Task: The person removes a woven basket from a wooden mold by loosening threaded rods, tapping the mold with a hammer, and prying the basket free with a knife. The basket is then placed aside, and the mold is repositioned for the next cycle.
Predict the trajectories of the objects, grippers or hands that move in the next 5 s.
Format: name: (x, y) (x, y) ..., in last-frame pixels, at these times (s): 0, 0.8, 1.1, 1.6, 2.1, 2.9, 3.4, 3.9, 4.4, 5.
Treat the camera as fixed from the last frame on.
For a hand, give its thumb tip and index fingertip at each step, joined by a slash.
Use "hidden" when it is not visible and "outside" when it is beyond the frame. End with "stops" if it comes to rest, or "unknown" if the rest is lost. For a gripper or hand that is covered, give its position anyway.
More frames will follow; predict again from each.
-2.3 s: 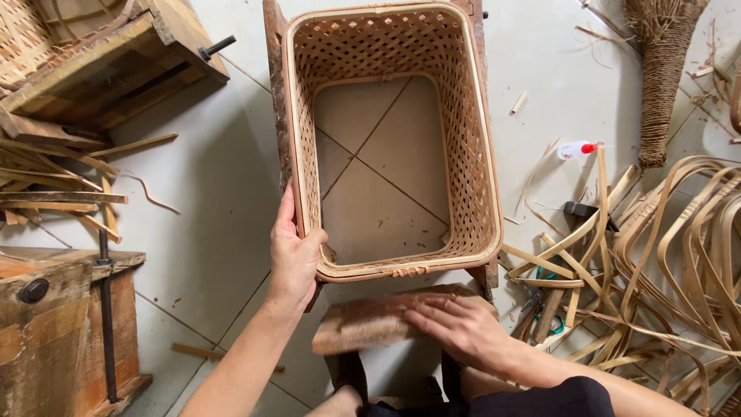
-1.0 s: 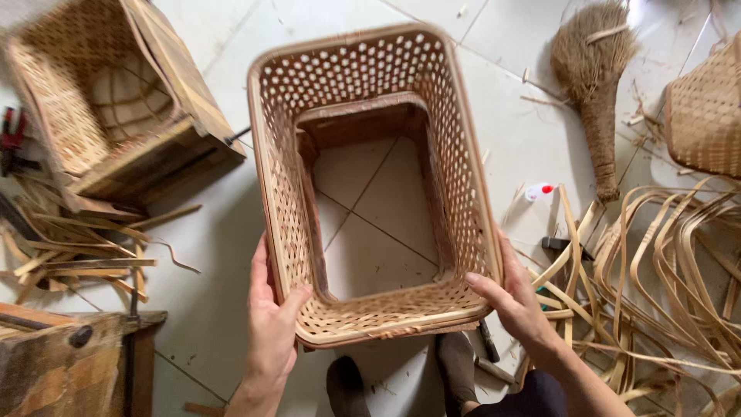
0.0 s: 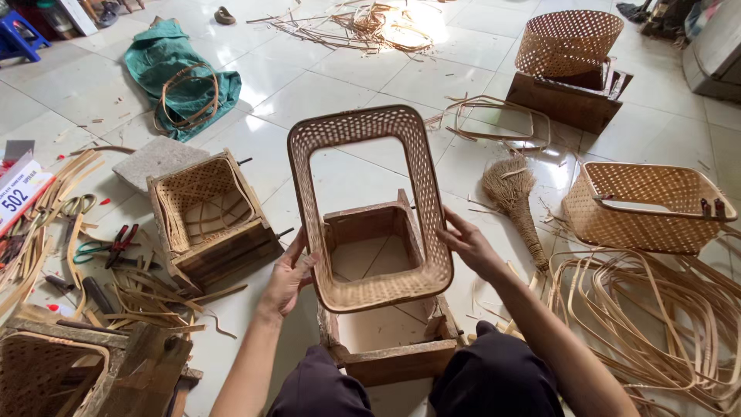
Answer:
woven rectangular basket: (368, 208) (374, 228) (372, 237) (356, 250) (348, 249) (335, 265) (339, 261) (332, 265) (337, 269) (350, 236)
left hand: (316, 254)/(308, 226) (330, 276)/(320, 250) (320, 275)/(314, 254) (305, 272)/(293, 260) (300, 269)/(293, 259) (282, 284)/(279, 275) (288, 287)/(281, 274) (330, 272)/(315, 239) (315, 268)/(300, 245) (311, 299)/(297, 266)
right hand: (440, 231)/(440, 204) (442, 247)/(441, 227) (437, 250)/(432, 236) (420, 262)/(413, 251) (412, 257)/(407, 247) (393, 263)/(387, 256) (398, 256)/(390, 248) (383, 250)/(375, 236) (388, 248)/(380, 240) (418, 248)/(415, 233)

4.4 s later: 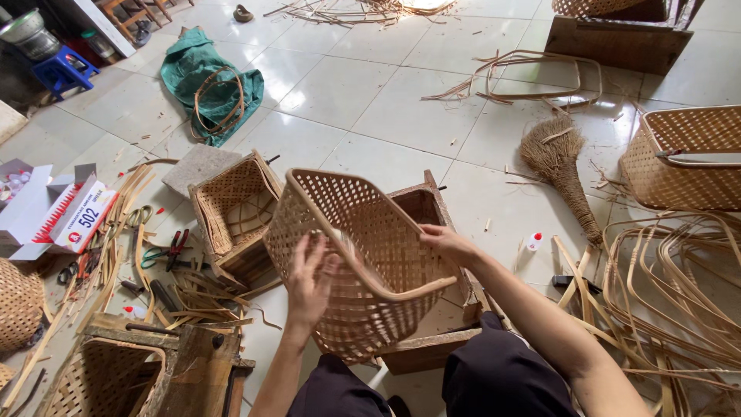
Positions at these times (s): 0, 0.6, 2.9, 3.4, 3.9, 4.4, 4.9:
woven rectangular basket: (361, 261) (373, 225) hidden hidden hidden hidden hidden
reddish wooden mold frame: (428, 278) (428, 278) hidden hidden hidden (407, 274) (408, 271)
wooden mold end panel: (428, 352) (428, 352) (428, 352) (428, 352) (428, 352) (432, 353) (414, 324)
left hand: (335, 264)/(321, 240) (341, 292)/(323, 260) unknown
right hand: (415, 234)/(406, 225) (447, 231)/(442, 214) unknown

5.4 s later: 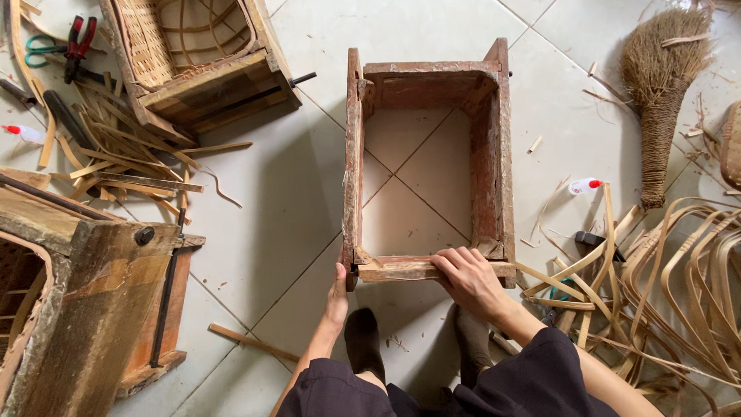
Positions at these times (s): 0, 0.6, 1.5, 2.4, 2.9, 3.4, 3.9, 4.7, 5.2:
reddish wooden mold frame: (428, 168) (429, 171) (429, 171) (423, 175) (425, 171) (425, 173) (414, 255) (418, 265) (412, 263)
wooden mold end panel: (428, 270) (432, 272) (428, 268) (430, 275) (430, 274) (427, 271) (424, 348) (427, 337) (425, 337)
left hand: (339, 265)/(348, 248) (341, 267)/(346, 249) (352, 253)/(328, 210) (382, 290)/(353, 250) (387, 282)/(353, 241) (385, 277)/(354, 233) (358, 372)/(355, 316) (362, 155)/(360, 156) (360, 157)/(356, 155)
right hand: (435, 279)/(434, 261) (433, 278)/(426, 256) (417, 278)/(386, 258) (489, 288)/(529, 236) (484, 282)/(519, 242) (483, 277)/(508, 236) (499, 370)/(507, 345) (493, 175)/(492, 173) (506, 173)/(486, 174)

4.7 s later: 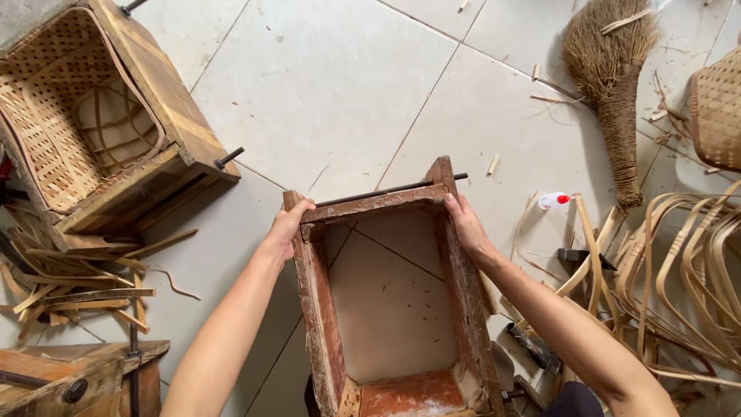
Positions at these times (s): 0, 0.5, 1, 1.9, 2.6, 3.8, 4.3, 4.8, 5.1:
reddish wooden mold frame: (394, 307) (388, 305) (397, 264) (401, 240) (397, 293) (379, 297) (377, 306) (377, 309) (369, 280)
wooden mold end panel: (411, 396) (409, 396) hidden hidden hidden (421, 406) (411, 416) outside (399, 400)
left hand: (312, 203)/(311, 203) (310, 205)/(308, 202) (304, 177)/(302, 194) (316, 177)/(311, 185) (313, 187)/(309, 197) (300, 215)/(300, 219) (301, 205)/(304, 216) (314, 359)/(293, 338) (312, 327)/(301, 304)
right hand: (449, 196)/(451, 190) (463, 191)/(447, 191) (455, 149)/(452, 139) (472, 134)/(459, 141) (476, 148)/(458, 156) (443, 173)/(446, 173) (468, 216)/(469, 199) (485, 336)/(470, 304) (472, 298)/(462, 268)

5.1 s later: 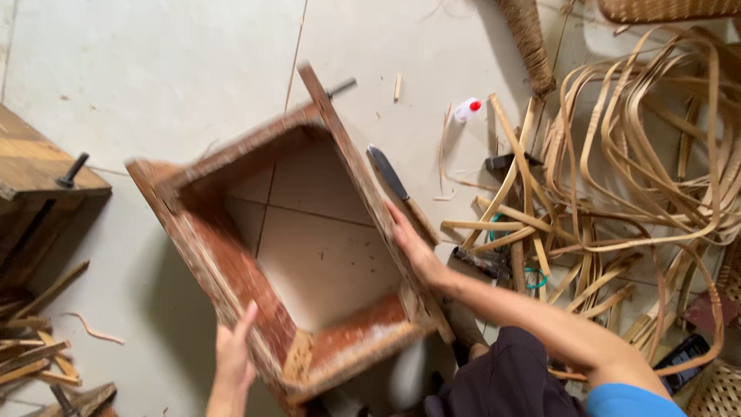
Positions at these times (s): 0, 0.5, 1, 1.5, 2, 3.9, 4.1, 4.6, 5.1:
reddish wooden mold frame: (295, 243) (276, 193) (267, 185) (257, 192) (263, 195) hidden (303, 247) (244, 198) (253, 199)
wooden mold end panel: (357, 347) (335, 295) (325, 292) (317, 302) (331, 298) hidden (331, 323) (304, 312) (309, 303)
left hand: (253, 308)/(237, 288) (268, 351)/(268, 338) (258, 344)/(247, 327) (252, 356)/(241, 340) (258, 354)/(249, 338) unknown
right hand: (398, 229)/(386, 200) (455, 222)/(438, 208) (442, 248)/(416, 249) (447, 261)/(427, 254) (450, 261)/(433, 251) (438, 275)/(417, 268) (437, 279)/(417, 266) (437, 268)/(414, 267) (438, 264)/(416, 263)

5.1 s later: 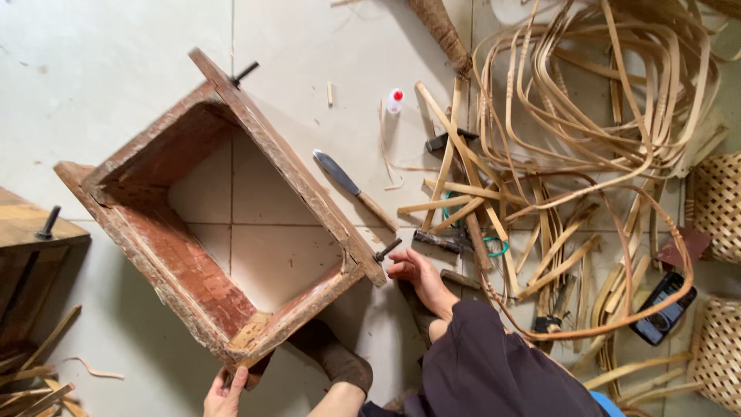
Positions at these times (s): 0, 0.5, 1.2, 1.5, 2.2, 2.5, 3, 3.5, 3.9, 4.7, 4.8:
reddish wooden mold frame: (226, 220) (226, 220) (234, 212) (235, 212) (254, 182) (254, 181) (253, 180) (237, 191) (235, 204) (234, 216) (233, 217)
wooden mold end panel: (298, 310) (299, 311) (307, 300) (312, 298) (319, 263) (320, 259) (319, 259) (311, 275) (311, 289) (312, 306) (312, 308)
metal socket wrench: (438, 241) (438, 241) (438, 241) (438, 241) hidden hidden hidden (426, 222) (426, 213) (414, 227) (405, 238)
left hand: (245, 363)/(235, 350) (244, 363)/(235, 350) (250, 362)/(240, 353) (255, 356)/(243, 349) (261, 334)/(243, 309) (262, 331)/(245, 307) (263, 328)/(247, 307) (260, 346)/(243, 323) (260, 359)/(248, 340) (274, 358)/(269, 347) (274, 360)/(267, 351)
right hand: (406, 245)/(387, 250) (410, 243)/(394, 246) (412, 238)/(394, 237) (410, 237)/(394, 245) (390, 223)/(380, 211) (389, 221)/(377, 206) (390, 218)/(376, 207) (404, 203)/(408, 197) (422, 219)/(425, 203) (419, 227)/(406, 216) (410, 237)/(393, 229)

